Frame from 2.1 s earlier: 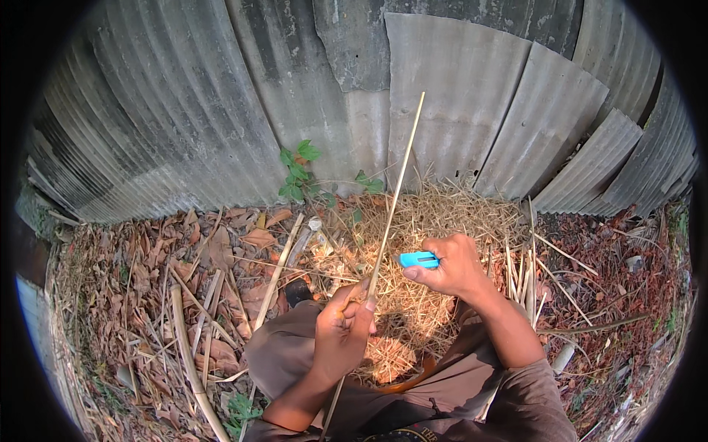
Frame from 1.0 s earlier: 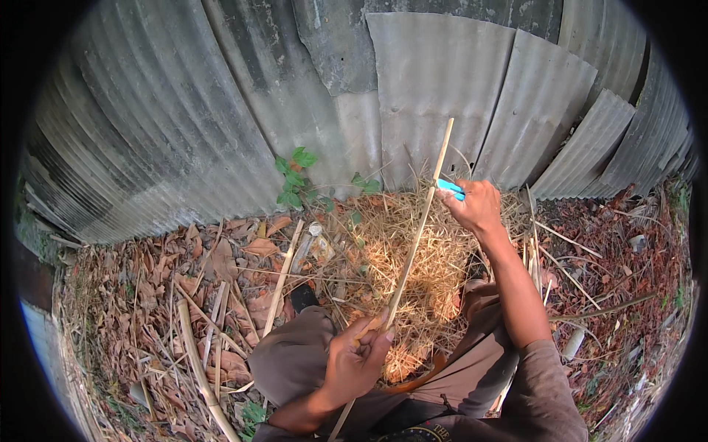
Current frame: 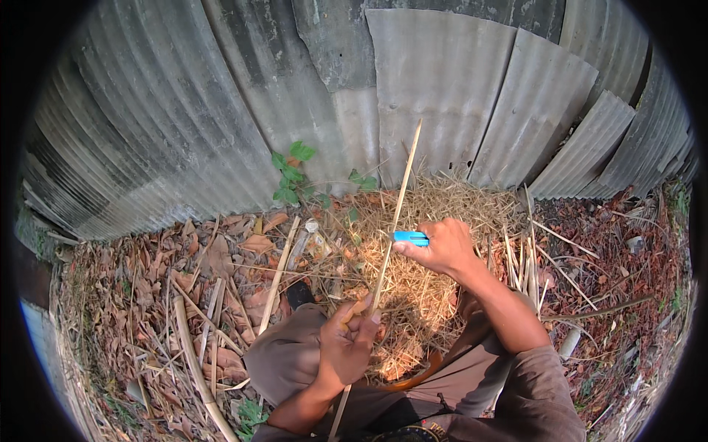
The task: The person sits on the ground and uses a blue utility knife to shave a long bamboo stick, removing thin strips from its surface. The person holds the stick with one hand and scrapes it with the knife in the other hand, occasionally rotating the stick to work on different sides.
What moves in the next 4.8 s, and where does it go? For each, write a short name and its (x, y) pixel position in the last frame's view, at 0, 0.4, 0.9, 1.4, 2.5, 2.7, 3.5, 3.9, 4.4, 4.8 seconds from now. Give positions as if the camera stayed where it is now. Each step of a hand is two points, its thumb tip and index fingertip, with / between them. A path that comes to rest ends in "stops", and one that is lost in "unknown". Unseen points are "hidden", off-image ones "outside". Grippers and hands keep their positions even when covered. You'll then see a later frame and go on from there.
long thin bamboo stick: (381, 281) (389, 283) (443, 305) (382, 268) (414, 293) (450, 305) (375, 277) (397, 286) (378, 282) (381, 279)
blue utility knife: (413, 239) (430, 220) (419, 247) (405, 275) (473, 176) (462, 189) (403, 253) (443, 193) (470, 188) (412, 254)
left hand: (375, 318)/(373, 298) (380, 332)/(376, 310) (400, 360)/(405, 338) (375, 314)/(374, 292) (393, 348)/(393, 330) (408, 369)/(414, 354) (371, 316)/(370, 301) (382, 341)/(383, 324) (365, 322)/(369, 307) (366, 314)/(378, 300)
right hand: (395, 255)/(426, 250) (412, 227)/(436, 233) (507, 155)/(513, 190) (388, 298)/(421, 275) (459, 172)/(479, 191) (516, 157)/(517, 189) (385, 265)/(417, 257) (424, 197)/(448, 204) (455, 183)/(477, 211) (394, 265)/(423, 260)

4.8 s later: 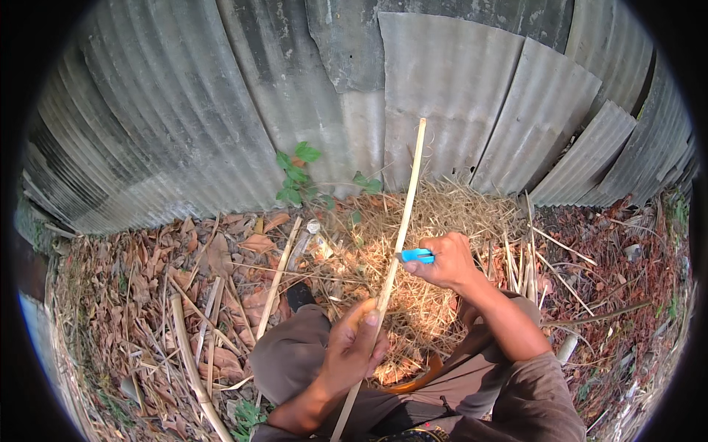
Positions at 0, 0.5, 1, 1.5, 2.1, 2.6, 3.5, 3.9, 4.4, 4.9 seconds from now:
long thin bamboo stick: (389, 281) (388, 285) (385, 282) (402, 287) (429, 296) (389, 280) (400, 281) (411, 284) (438, 290) (400, 278)
blue utility knife: (418, 256) (423, 240) (405, 289) (440, 239) (427, 259) (416, 277) (431, 241) (452, 207) (443, 227) (431, 249)
left hand: (374, 315)/(385, 301) (371, 311)/(389, 306) (366, 309)/(385, 305) (377, 332)/(394, 323) (394, 348)/(409, 336) (383, 322)/(385, 296) (385, 342)/(390, 327) (390, 356)/(392, 355) (402, 361)/(406, 359) (386, 331)/(387, 317)
right hand: (401, 267)/(429, 263) (406, 249)/(434, 249) (392, 302)/(426, 285) (420, 250)/(449, 245) (513, 175)/(524, 204) (403, 290)/(434, 278) (413, 249)/(443, 249) (434, 210)/(460, 219) (516, 166)/(521, 197) (414, 264)/(445, 255)

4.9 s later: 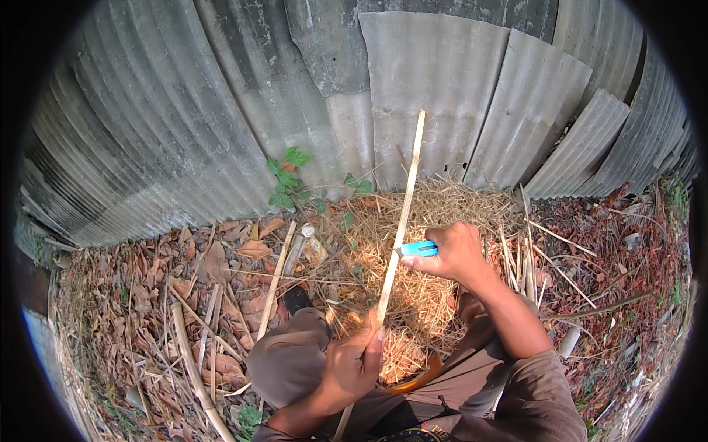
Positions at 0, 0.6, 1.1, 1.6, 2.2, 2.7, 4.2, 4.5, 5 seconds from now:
long thin bamboo stick: (388, 281) (407, 290) (394, 285) (418, 296) (375, 279) (391, 286) (385, 271) (377, 273) (367, 276)
blue utility knife: (420, 250) (457, 187) (437, 197) (476, 174) (405, 273) (435, 200) (416, 270) (404, 265) (389, 283)
left hand: (376, 334)/(378, 319) (387, 355)/(390, 327) (380, 344)/(382, 326) (392, 361)/(395, 341) (368, 329)/(372, 307) (379, 339)/(384, 337) (371, 332)/(377, 324) (372, 327)/(369, 300) (366, 329)/(367, 318)
right hand: (402, 265)/(435, 255) (433, 198)/(461, 214) (417, 202)/(448, 211) (461, 171)/(480, 192) (387, 286)/(416, 275) (415, 203)/(445, 217) (403, 284)/(433, 270) (392, 284)/(428, 262) (372, 304)/(409, 282)

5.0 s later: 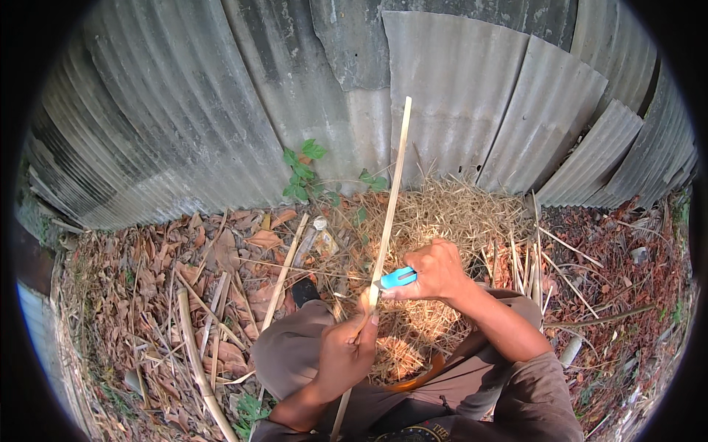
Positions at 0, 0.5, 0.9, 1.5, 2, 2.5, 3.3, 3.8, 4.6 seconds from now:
long thin bamboo stick: (378, 270) (404, 287) (382, 278) (377, 279) (421, 286) (402, 283) (416, 304) (391, 267) (383, 273)
blue utility knife: (399, 278) (449, 189) (411, 243) (402, 266) (477, 185) (442, 211) (479, 178) (446, 208) (407, 266)
left hand: (374, 322)/(376, 312) (387, 343)/(387, 319) (375, 334)/(379, 321) (369, 340)/(367, 310) (389, 356)/(391, 351) (383, 352)/(387, 325) (396, 353)/(400, 346) (379, 327)/(385, 328) (375, 328)/(381, 326)
right hand: (382, 298)/(418, 278) (429, 195)/(454, 213) (397, 248)/(432, 246) (385, 280)/(419, 269) (462, 183)/(482, 208) (425, 216)/(449, 228) (467, 174)/(488, 191) (431, 207)/(453, 225) (391, 274)/(421, 262)

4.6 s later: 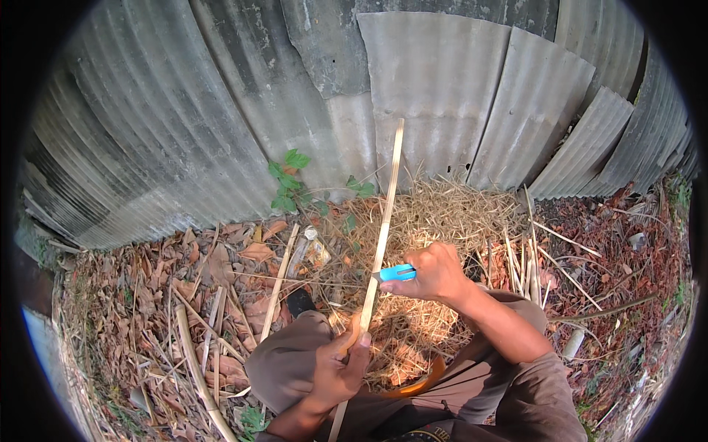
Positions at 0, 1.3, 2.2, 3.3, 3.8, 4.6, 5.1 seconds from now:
long thin bamboo stick: (373, 283) (398, 288) (377, 293) (371, 274) (386, 247) (396, 225) (415, 214)
blue utility knife: (398, 273) (435, 220) (407, 247) (456, 193) (413, 210) (402, 233) (462, 187)
left hand: (367, 339)/(374, 336) (386, 349)/(388, 335) (374, 346)/(371, 320) (374, 326)/(375, 307) (375, 302)/(355, 275) (349, 257)/(343, 253) (387, 293)/(391, 292)
right hand: (382, 283)/(414, 268) (415, 231)/(447, 234) (390, 260)/(422, 252) (453, 194)/(477, 221) (384, 220)/(385, 237) (420, 229)/(411, 219) (429, 189)/(430, 199)

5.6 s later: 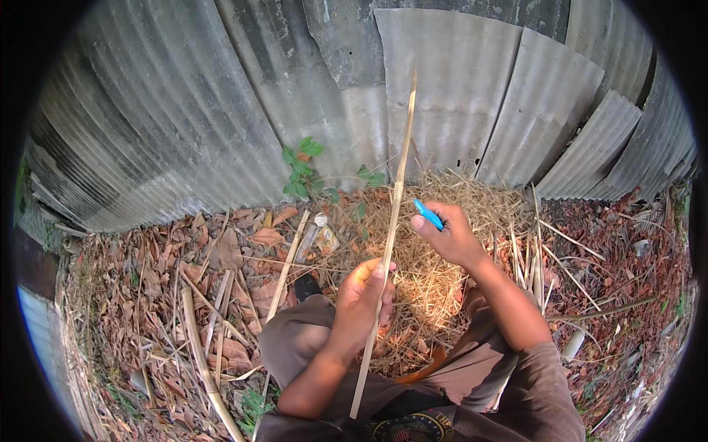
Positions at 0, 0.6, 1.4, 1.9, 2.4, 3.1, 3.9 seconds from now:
long thin bamboo stick: (389, 243) (388, 259) (376, 256) (388, 263) (406, 271) (391, 241) (394, 252)
blue utility knife: (429, 215) (418, 219) (415, 250) (415, 229) (446, 180) (409, 254) (426, 214)
left hand: (379, 268)/(395, 267) (375, 278)/(390, 285) (366, 278)/(381, 286) (382, 288)/(391, 291) (403, 309)/(408, 309) (386, 285)/(385, 270) (387, 293)/(388, 290)
right hand: (410, 222)/(419, 229) (395, 237)/(432, 234) (397, 263)/(432, 254) (395, 247)/(429, 241) (429, 179)/(457, 202) (394, 271)/(429, 252) (412, 228)/(447, 217)

